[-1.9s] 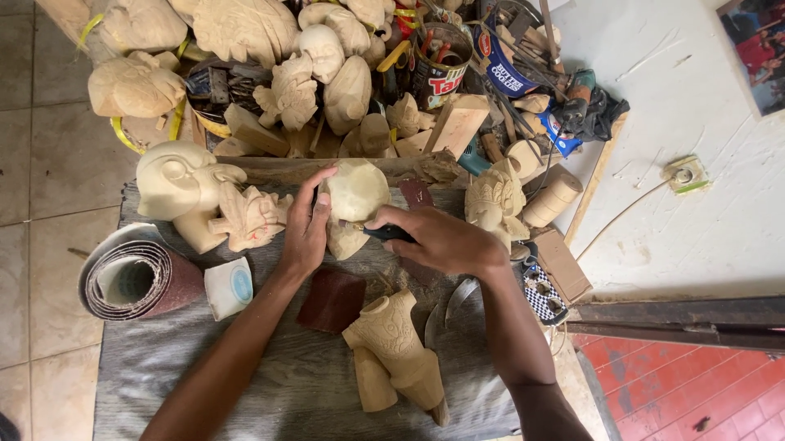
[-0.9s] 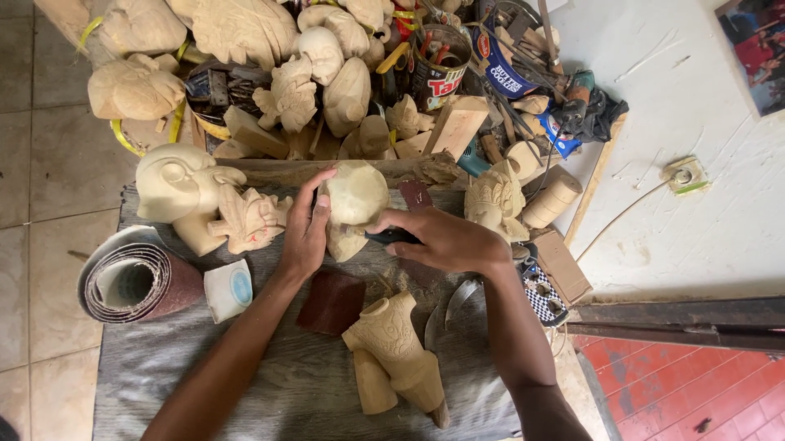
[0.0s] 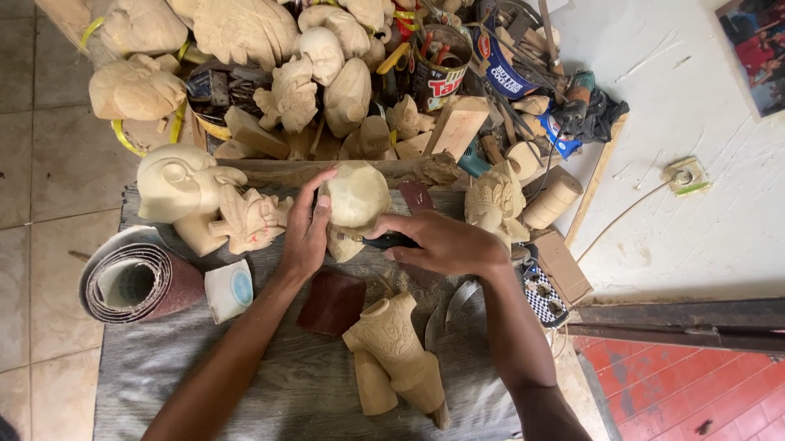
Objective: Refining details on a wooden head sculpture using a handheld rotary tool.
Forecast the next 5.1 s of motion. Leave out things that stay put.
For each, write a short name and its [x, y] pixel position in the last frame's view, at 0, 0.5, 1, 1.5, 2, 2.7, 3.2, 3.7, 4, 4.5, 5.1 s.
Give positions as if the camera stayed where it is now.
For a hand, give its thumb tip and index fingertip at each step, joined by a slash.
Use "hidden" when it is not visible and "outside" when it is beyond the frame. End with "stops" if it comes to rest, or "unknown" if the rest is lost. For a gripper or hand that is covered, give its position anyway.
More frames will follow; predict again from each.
pale wooden head sculpture: [356, 203] [354, 203] [357, 205] [364, 209] [355, 201] [366, 209] [345, 193] stops
black handheld rotary tool: [395, 241] [395, 240] [418, 207] [404, 189] [402, 185] [400, 176] [388, 209] stops
left hand: [321, 196]/[335, 169] [321, 197]/[334, 170] [366, 246]/[336, 169] [381, 265]/[357, 183] [376, 245]/[330, 169] [381, 252]/[351, 178] [366, 233]/[318, 167] stops
right hand: [387, 235]/[374, 219] [392, 235]/[376, 219] [409, 221]/[396, 198] [399, 207]/[397, 147] [371, 218]/[380, 141] [379, 200]/[385, 140] [386, 220]/[369, 188] [388, 218]/[368, 203] stops

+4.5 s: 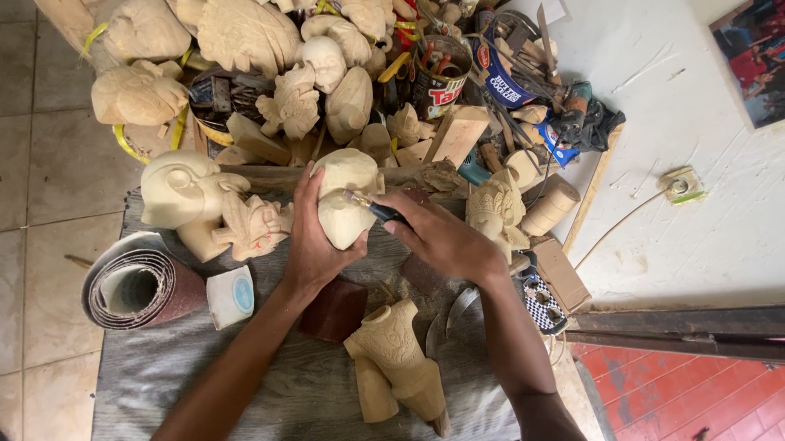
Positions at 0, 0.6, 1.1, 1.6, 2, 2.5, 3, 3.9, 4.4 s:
pale wooden head sculpture: [347, 198] [346, 198] [346, 198] [346, 198] [346, 199] [350, 199] [358, 203] [362, 205] [364, 206]
black handheld rotary tool: [390, 214] [393, 214] [392, 216] [389, 221] [388, 218] [389, 224] [399, 227] [408, 227] [406, 229]
left hand: [364, 235]/[321, 170] [363, 236]/[320, 170] [364, 235]/[319, 170] [364, 234]/[320, 169] [364, 234]/[321, 170] [367, 238]/[324, 172] [369, 245]/[341, 177] [373, 248]/[349, 180] [374, 251]/[350, 181]
right hand: [389, 224]/[370, 209] [393, 225]/[371, 213] [392, 228]/[371, 214] [389, 235]/[369, 219] [393, 232]/[371, 218] [390, 235]/[370, 219] [394, 237]/[374, 225] [402, 232]/[383, 225] [399, 232]/[384, 229]

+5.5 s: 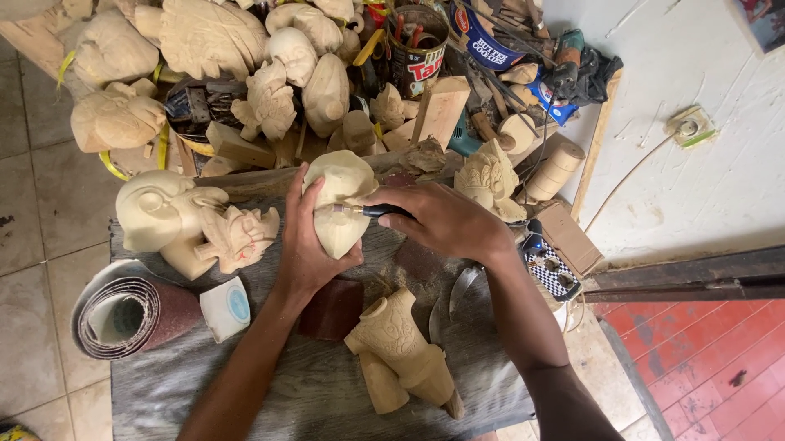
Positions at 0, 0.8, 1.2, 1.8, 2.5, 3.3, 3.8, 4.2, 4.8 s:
left hand: [358, 243]/[322, 179] [355, 245]/[322, 180] [356, 247]/[322, 182] [358, 246]/[323, 181] [361, 248]/[328, 183] [359, 247]/[321, 181] [358, 247]/[319, 179] [349, 239]/[296, 181] [360, 237]/[317, 186]
right hand: [378, 217]/[362, 215] [380, 215]/[363, 210] [374, 215]/[361, 213] [382, 218]/[365, 209] [376, 218]/[359, 213] [392, 215]/[366, 200] [395, 216]/[370, 198] [375, 221]/[362, 210] [375, 231]/[363, 226]

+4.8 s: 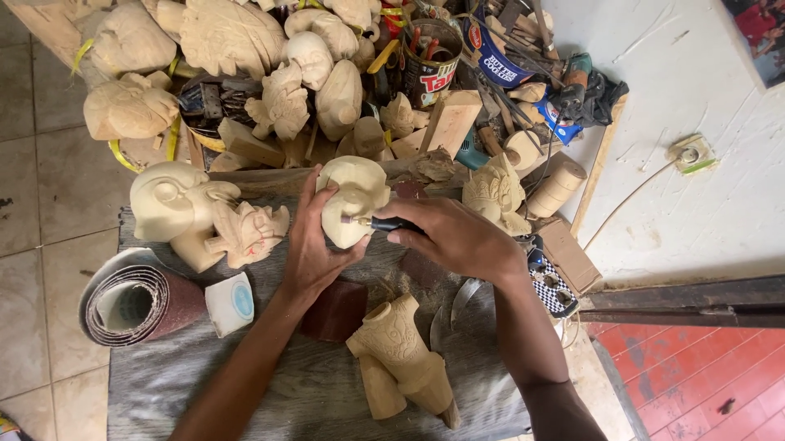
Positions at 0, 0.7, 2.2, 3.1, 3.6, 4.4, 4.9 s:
black handheld rotary tool: [395, 224] [402, 210] [401, 212] [412, 210] [411, 221] [408, 205] [411, 205]
right hand: [389, 234]/[377, 229] [395, 219]/[381, 213] [394, 223]/[380, 216] [400, 219]/[387, 213] [402, 229]/[390, 225] [400, 213]/[389, 209] [402, 216]/[385, 210]

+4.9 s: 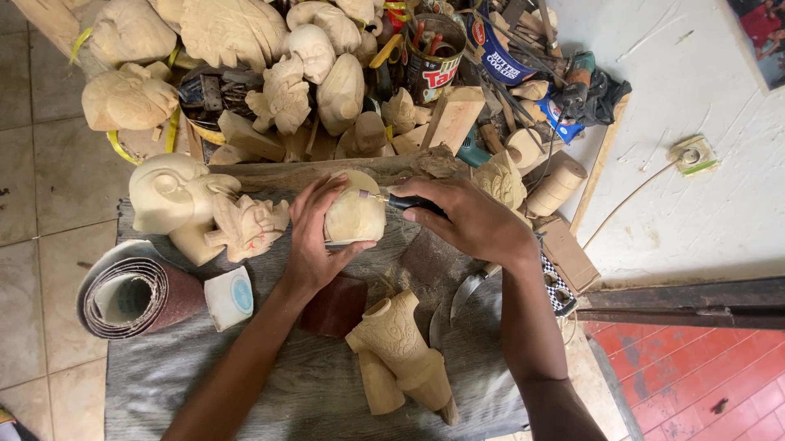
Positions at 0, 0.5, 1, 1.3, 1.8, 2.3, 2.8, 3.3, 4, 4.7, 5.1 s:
black handheld rotary tool: [413, 202] [417, 230] [411, 213] [415, 222] [412, 204] [415, 219] [409, 207] [410, 202] [415, 202] [411, 214] [414, 214]
right hand: [405, 213]/[388, 207] [407, 224]/[391, 220] [402, 220]/[390, 215] [403, 227]/[392, 225] [405, 214]/[393, 210] [406, 225]/[395, 222] [400, 215]/[387, 211] [404, 212]/[391, 205] [408, 212]/[391, 205] [404, 221]/[391, 217] [406, 225]/[393, 221]

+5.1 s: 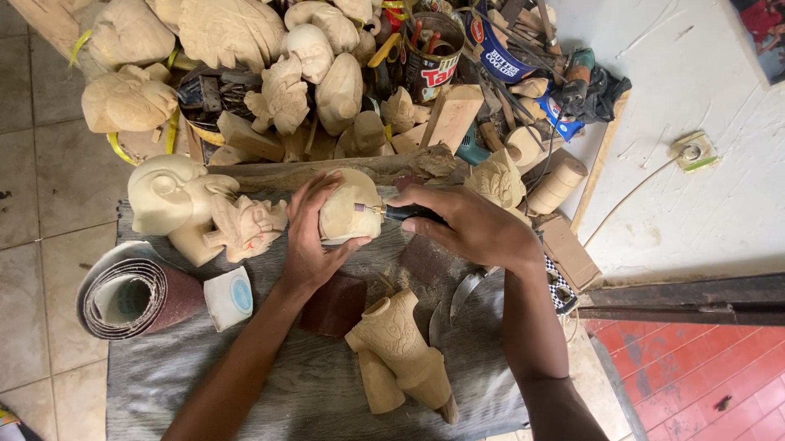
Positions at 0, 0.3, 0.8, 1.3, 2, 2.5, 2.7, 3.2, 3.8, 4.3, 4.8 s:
black handheld rotary tool: [411, 212] [408, 218] [408, 225] [408, 216] [419, 221] [416, 217] [415, 220] [414, 213] [410, 209] [395, 208] [400, 207]
left hand: [371, 237]/[337, 182] [370, 241]/[331, 187] [366, 238]/[324, 190] [369, 238]/[326, 195] [364, 234]/[331, 191] [362, 231]/[333, 186] [362, 231]/[333, 186] [361, 232]/[333, 187] [343, 220]/[316, 181] [345, 223]/[318, 184] [352, 227]/[324, 187]

